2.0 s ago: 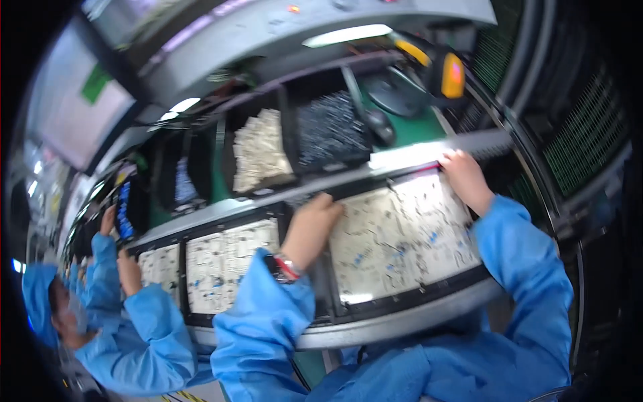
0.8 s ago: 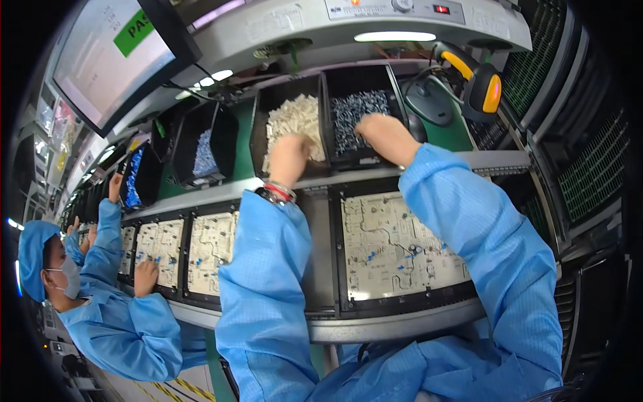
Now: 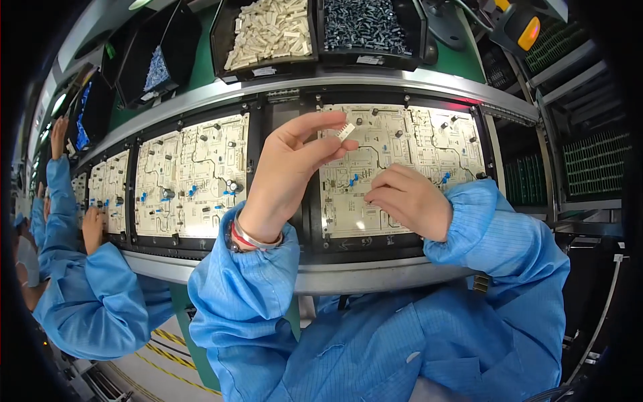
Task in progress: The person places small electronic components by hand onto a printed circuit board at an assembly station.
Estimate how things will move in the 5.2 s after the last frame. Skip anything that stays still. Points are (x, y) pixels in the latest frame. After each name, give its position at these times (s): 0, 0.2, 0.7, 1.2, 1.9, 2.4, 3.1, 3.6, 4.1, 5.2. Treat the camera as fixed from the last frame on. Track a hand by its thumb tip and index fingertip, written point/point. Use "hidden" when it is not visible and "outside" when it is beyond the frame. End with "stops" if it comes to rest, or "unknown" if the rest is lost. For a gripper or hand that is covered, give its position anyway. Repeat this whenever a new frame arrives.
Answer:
white plastic connector: (346, 132) (353, 133) (345, 135) (370, 152) hidden hidden hidden hidden hidden hidden
white plastic connector: hidden hidden hidden hidden hidden hidden hidden hidden (283, 52) (348, 111)
small dark capacitor: (367, 200) (365, 199) (364, 205) (393, 193) stops
small dark capacitor: hidden hidden hidden hidden hidden hidden hidden (418, 70) (431, 162) (415, 199)
left hand: (335, 141)/(341, 117) (347, 151)/(349, 117) (355, 153)/(348, 117) (369, 170)/(375, 144) (390, 169)/(408, 135) (387, 160)/(409, 136) (386, 165)/(403, 143) (283, 51)/(284, 50) (271, 48)/(271, 45) (340, 113)/(341, 93)
right hand: (377, 207)/(369, 199) (376, 207)/(370, 198) (380, 214)/(367, 206) (390, 205)/(380, 188) (375, 57)/(370, 53) (373, 45)/(367, 41) (373, 32)/(368, 25) (423, 72)/(420, 65) (435, 161)/(434, 152) (422, 206)/(419, 198)

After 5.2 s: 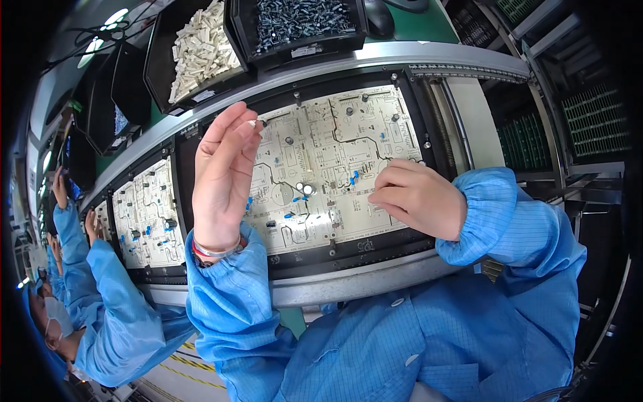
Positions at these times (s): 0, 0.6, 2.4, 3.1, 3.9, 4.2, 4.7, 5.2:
cream printed circuit board: (323, 166) (323, 166) (265, 162) (205, 202) stops
black board carrier frame: (323, 170) (323, 170) (266, 166) (206, 206) stops
black board carrier frame: hidden hidden (232, 357) (250, 344) outside outside (484, 172) (446, 158)
white plastic connector: (252, 124) (284, 128) hidden hidden hidden hidden hidden hidden
left hand: (240, 131)/(242, 106) (277, 142)/(279, 115) (371, 142)/(367, 139) (224, 363)/(217, 367) outside unknown
right hand: (383, 208)/(375, 199) (387, 205)/(369, 199) (418, 149)/(412, 149) (333, 132)/(370, 141) (232, 313)/(206, 289) (336, 336)/(277, 252) (575, 148)/(562, 161) (519, 119)/(515, 123)

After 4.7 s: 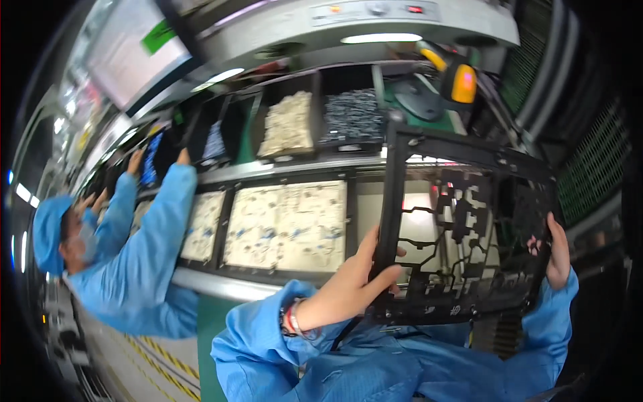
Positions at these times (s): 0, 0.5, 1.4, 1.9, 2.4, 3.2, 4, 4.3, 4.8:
black board carrier frame: (467, 229) (457, 228) (447, 223) (403, 224) stops
cream printed circuit board: hidden hidden hidden hidden hidden hidden (460, 209) (464, 209) (432, 219)
left hand: (391, 266)/(384, 223) (394, 238)/(395, 224) (380, 241)/(380, 230) (377, 225)/(378, 201) (349, 196)/(356, 187) (344, 184)/(355, 169) (331, 240)/(342, 208) (348, 242)/(357, 210) (396, 286)/(387, 224)
right hand: (550, 211)/(541, 224) (516, 199)/(513, 203) (506, 196)/(502, 198) (594, 295)/(607, 283) unknown

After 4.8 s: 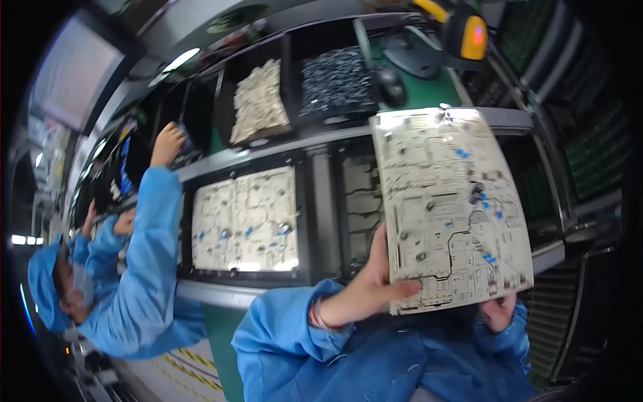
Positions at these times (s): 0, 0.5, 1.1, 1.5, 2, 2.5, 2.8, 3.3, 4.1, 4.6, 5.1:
cream printed circuit board: (450, 206) (434, 226) (427, 200) (413, 203) (407, 200) (394, 201) (398, 206) (392, 204) stops
left hand: (416, 284)/(398, 211) (329, 205)/(357, 177) (314, 221)/(306, 177) (349, 246)/(360, 215) (353, 266)/(370, 230) (336, 252)/(357, 228) (345, 272)/(356, 233) (352, 268)/(362, 236) (390, 232)/(411, 201) (397, 228)/(415, 200) (397, 225)/(412, 198)
right hand: (488, 293)/(495, 249) (523, 200)/(512, 181) (503, 219)/(502, 204) (485, 234)/(496, 211) (468, 252)/(475, 216) (463, 253)/(473, 222) (482, 202)/(485, 187) (472, 183)/(476, 183) (467, 184)/(472, 186) (461, 188)/(467, 187) (463, 190)/(463, 187)

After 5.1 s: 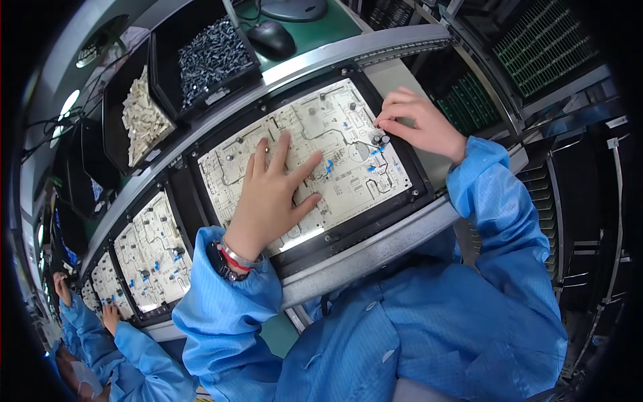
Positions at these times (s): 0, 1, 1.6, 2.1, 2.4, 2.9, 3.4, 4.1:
black board carrier frame: (306, 171) (306, 171) (298, 168) (293, 172) (299, 172) (306, 169) (317, 168) (312, 168)
cream printed circuit board: (305, 167) (305, 167) (304, 167) (304, 163) (318, 158) (317, 160) (322, 161) (312, 164)
left hand: (313, 195)/(320, 157) (249, 278)/(247, 256) (235, 267)/(235, 256) (246, 255)/(255, 241) (275, 225)/(282, 216) (227, 152)/(227, 129) (228, 162)/(239, 144) (153, 132)/(156, 123)
right hand: (385, 127)/(384, 124) (355, 209)/(338, 203) (413, 194)/(397, 185) (408, 176)/(401, 177) (338, 120)/(321, 110) (293, 109)/(288, 103) (376, 68)/(378, 63) (189, 92)/(177, 90)

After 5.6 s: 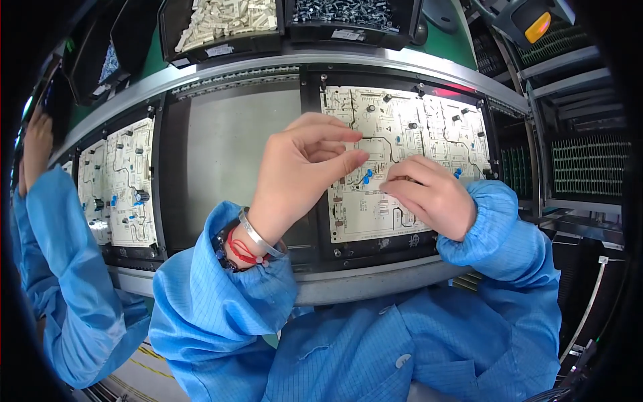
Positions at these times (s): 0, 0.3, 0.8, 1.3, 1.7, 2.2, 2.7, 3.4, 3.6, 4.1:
white plastic connector: (359, 145) (357, 144) (365, 144) (404, 147) hidden hidden hidden hidden hidden hidden
white plastic connector: hidden hidden hidden hidden hidden hidden hidden (369, 60) (426, 137) (466, 180)
small dark capacitor: (383, 189) (385, 199) (382, 203) (421, 207) (421, 207) (421, 207) (421, 207) (421, 207) (421, 207) hidden
small dark capacitor: hidden hidden hidden hidden hidden hidden outside (465, 195) (459, 202) (469, 202)
left hand: (362, 157)/(359, 138) (361, 154)/(362, 136) (368, 153)/(371, 135) (402, 154)/(411, 126) (416, 160)/(432, 136) (411, 151)/(428, 135) (299, 3)/outside (350, 60)/(369, 50) (410, 130)/(428, 122) (462, 194)/(469, 168)
right hand: (396, 198)/(389, 186) (394, 203)/(392, 197) (392, 211)/(390, 204) (436, 139)/(425, 120) (382, 4)/(380, 4) (360, 14)/(357, 10) (422, 19)/(407, 4) (466, 206)/(464, 198) (460, 210)/(460, 203) (485, 187)/(484, 170)

